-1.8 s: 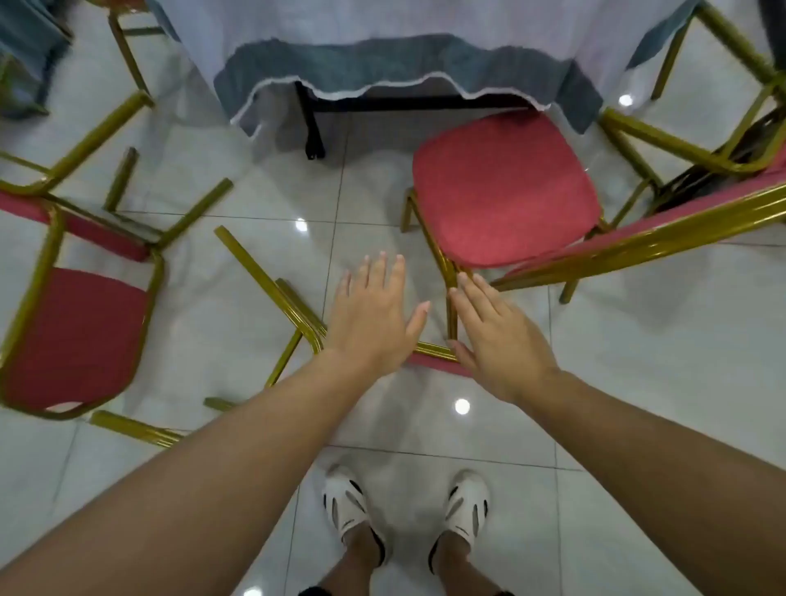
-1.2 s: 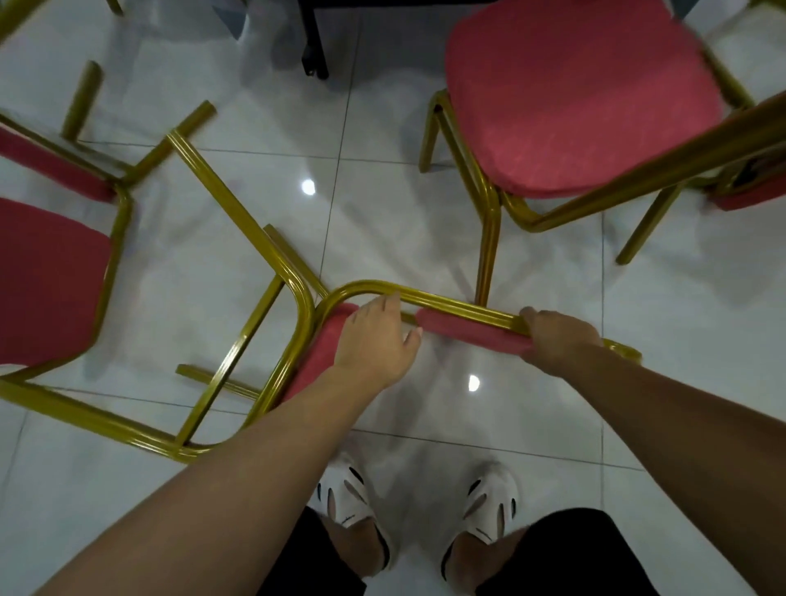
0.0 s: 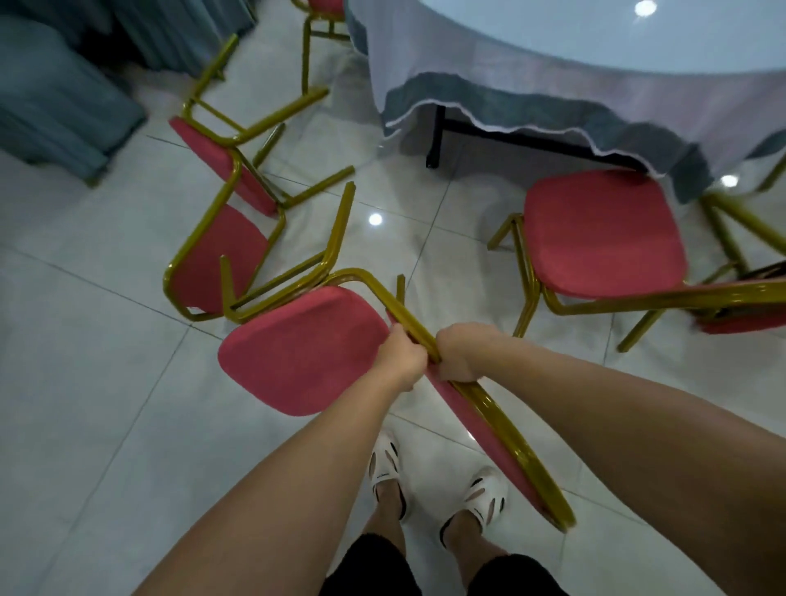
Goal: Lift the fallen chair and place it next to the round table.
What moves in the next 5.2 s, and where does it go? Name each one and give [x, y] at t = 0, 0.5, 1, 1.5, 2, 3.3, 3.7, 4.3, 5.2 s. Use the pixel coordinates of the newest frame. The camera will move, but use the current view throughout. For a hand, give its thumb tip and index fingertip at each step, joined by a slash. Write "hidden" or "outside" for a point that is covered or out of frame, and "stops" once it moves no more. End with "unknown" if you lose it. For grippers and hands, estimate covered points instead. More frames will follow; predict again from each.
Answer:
red banquet chair with gold frame: [356, 338] [301, 314] [296, 308] [285, 302] [279, 275] [386, 234] [421, 177] [424, 136] [426, 269]
left hand: [418, 349]/[417, 332] [410, 324]/[413, 310] [381, 302]/[377, 297] [313, 265]/[315, 260] [367, 161]/[353, 141] [366, 100]/[353, 61] [387, 58]/[364, 23] [400, 47]/[379, 2] outside
right hand: [432, 369]/[453, 370] [415, 350]/[425, 343] [408, 334]/[425, 313] [486, 259]/[486, 258] [401, 147]/[409, 142] [477, 148]/[498, 56] [481, 69]/[486, 13] [475, 34]/[479, 10] outside

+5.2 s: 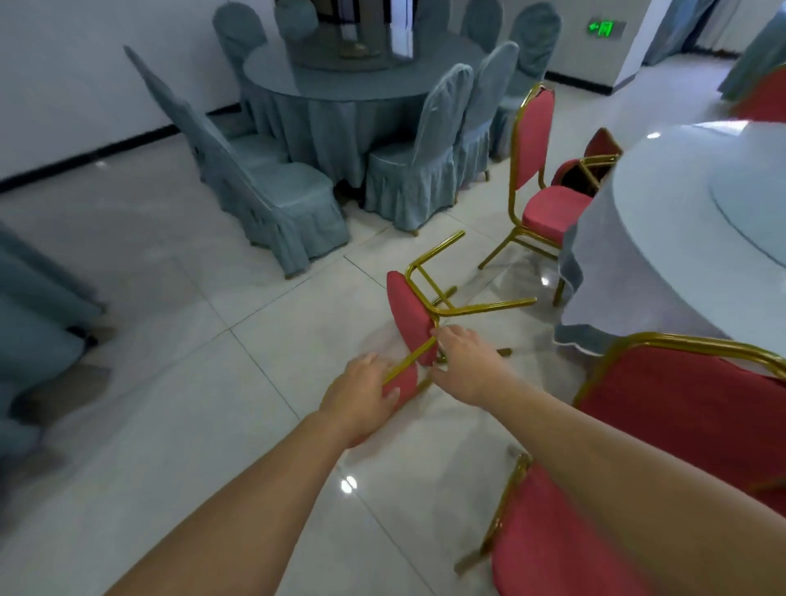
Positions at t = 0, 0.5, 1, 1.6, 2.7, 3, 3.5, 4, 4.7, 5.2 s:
red banquet chair with gold frame: [415, 329] [415, 329] [415, 329] [415, 329] [419, 327] [415, 311] [408, 278] [443, 270] [463, 287] [482, 302]
left hand: [399, 388]/[393, 365] [289, 382]/[280, 367] [261, 353]/[260, 353] [278, 401]/[286, 397] [307, 414]/[310, 413] [310, 383]/[291, 378] [312, 298]/[303, 276] [370, 251]/[369, 235] [408, 269]/[416, 269] [423, 279]/[431, 281]
right hand: [428, 366]/[433, 333] [321, 351]/[321, 323] [291, 366]/[290, 350] [320, 396]/[321, 382] [357, 401]/[351, 404] [349, 363]/[339, 367] [357, 277]/[356, 275] [434, 257]/[439, 255] [475, 272]/[481, 273] [496, 308]/[494, 307]

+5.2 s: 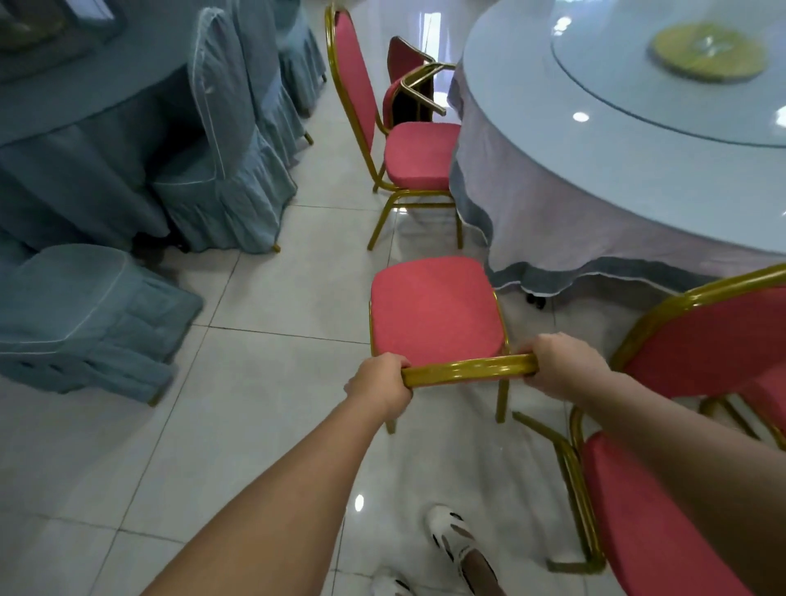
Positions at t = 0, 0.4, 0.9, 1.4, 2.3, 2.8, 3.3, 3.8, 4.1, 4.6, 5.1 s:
red banquet chair with gold frame: [438, 322] [457, 326] [457, 347] [457, 347] [457, 347] hidden hidden hidden hidden hidden hidden
left hand: [402, 388]/[416, 386] [420, 393]/[430, 388] [379, 323]/[395, 329] [273, 207]/[285, 211] [206, 87]/[211, 94] [237, 17]/[242, 27] outside outside outside outside outside
right hand: [525, 375]/[522, 375] [554, 396]/[542, 386] [463, 290]/[467, 278] [319, 212]/[333, 202] [235, 67]/[246, 65] [251, 6]/[260, 3] outside outside outside outside outside

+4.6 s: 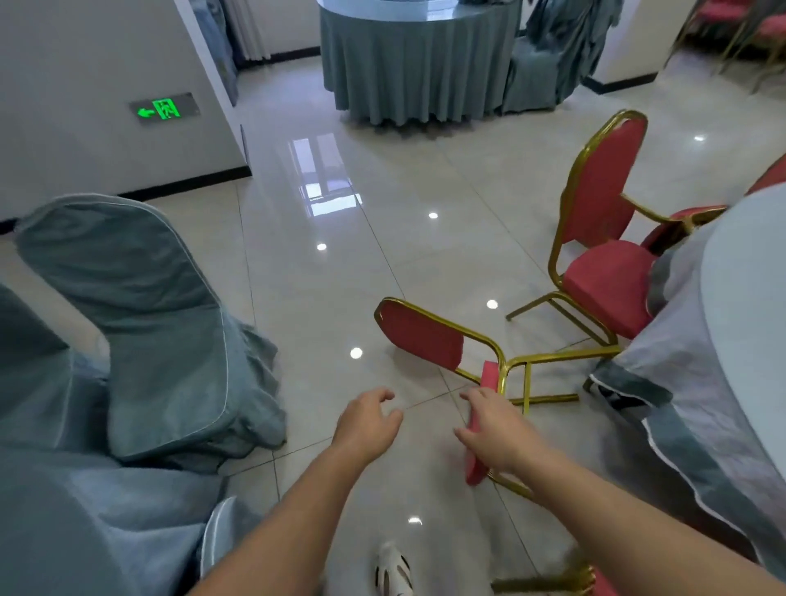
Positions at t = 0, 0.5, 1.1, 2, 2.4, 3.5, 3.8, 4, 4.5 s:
red banquet chair with gold frame: [489, 387] [489, 387] [489, 387] [489, 387] [489, 387] [477, 374] [482, 368] [491, 358] [508, 346]
left hand: [396, 409]/[390, 394] [343, 329]/[339, 323] [355, 207]/[349, 206] [405, 203]/[405, 208] [407, 241]/[406, 244] [393, 306]/[393, 306] [394, 294]/[397, 296] [401, 286]/[408, 286] [427, 263]/[428, 264]
right hand: [453, 423]/[462, 388] [404, 318]/[412, 296] [399, 208]/[403, 200] [441, 218]/[452, 221] [439, 253]/[446, 256] [426, 319]/[423, 321] [432, 314]/[427, 314] [440, 299]/[434, 297] [473, 270]/[473, 267]

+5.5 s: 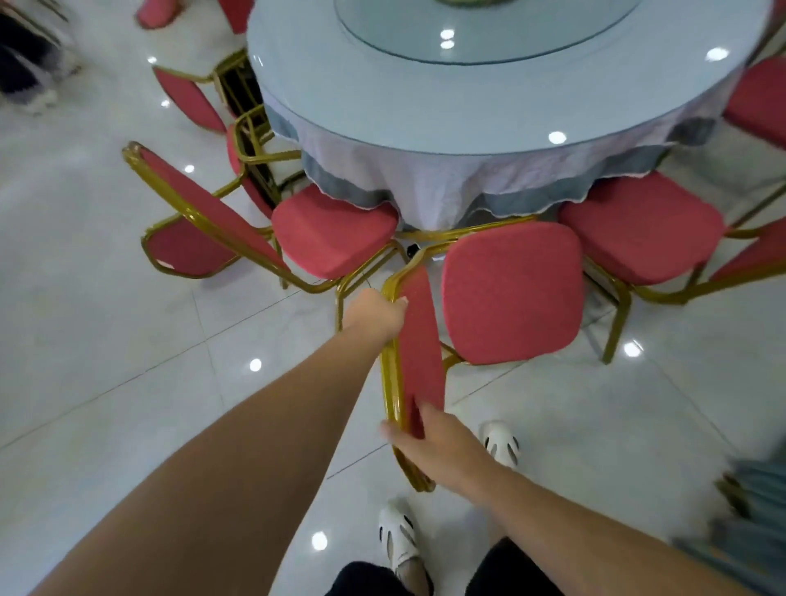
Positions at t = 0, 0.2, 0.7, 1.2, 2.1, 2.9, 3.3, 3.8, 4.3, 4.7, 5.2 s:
red banquet chair with gold frame: [479, 307] [481, 310] [484, 314] [514, 319] [520, 357] [501, 368] [495, 361] [495, 361] [495, 361] hidden hidden
left hand: [404, 294]/[388, 314] [404, 293]/[390, 309] [409, 308]/[397, 329] [466, 319]/[464, 341] [525, 475]/[468, 426] [473, 497]/[467, 474] [433, 435]/[421, 405] [188, 319]/[198, 313] [40, 338]/[54, 339] [1, 295]/[9, 298] outside/[8, 229]
right hand: [380, 423]/[399, 415] [390, 463]/[423, 432] [400, 461]/[418, 464] [472, 483]/[485, 487] [579, 528]/[610, 540] [575, 553]/[583, 524] [456, 418]/[485, 383] [199, 326]/[234, 303] [56, 330]/[87, 309] [37, 271]/[61, 262] [35, 205]/[56, 200]

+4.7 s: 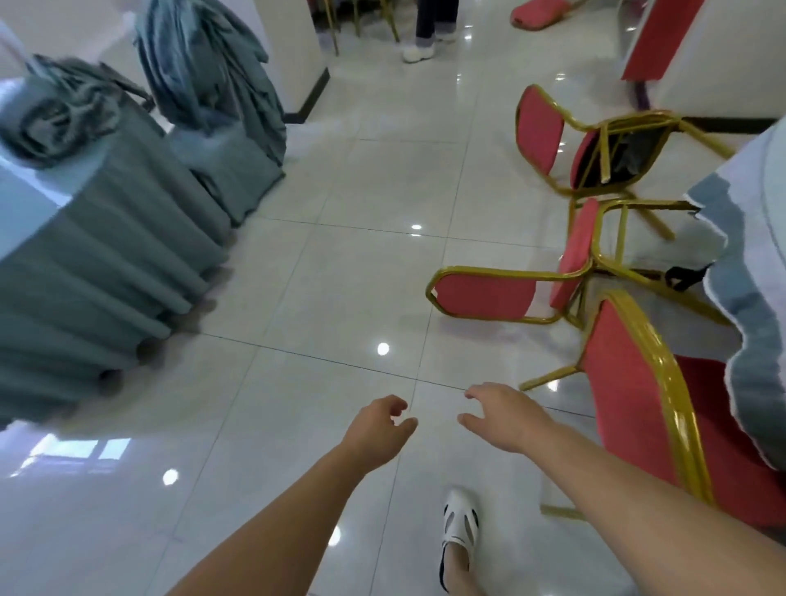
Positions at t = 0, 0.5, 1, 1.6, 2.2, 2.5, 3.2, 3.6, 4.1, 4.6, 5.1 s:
red banquet chair with gold frame: [559, 276] [559, 276] [559, 276] [559, 276] [553, 251] [546, 264] [561, 238] [575, 205] [612, 164] [651, 153] [643, 139]
left hand: [415, 419]/[404, 403] [420, 283]/[416, 283] [435, 210]/[433, 215] [443, 227]/[440, 234] [439, 259]/[436, 263] [431, 271]/[429, 274] [439, 249]/[439, 248] [458, 219]/[453, 209] [489, 152]/[485, 152] [539, 112]/[538, 111] [560, 78]/[555, 75]
right hand: [460, 414]/[469, 392] [459, 282]/[468, 273] [467, 208]/[472, 208] [484, 221]/[488, 224] [464, 264]/[465, 263] [458, 278]/[459, 275] [488, 257]/[478, 261] [504, 211]/[486, 215] [570, 146]/[565, 141] [607, 131]/[610, 117] [625, 96]/[627, 90]

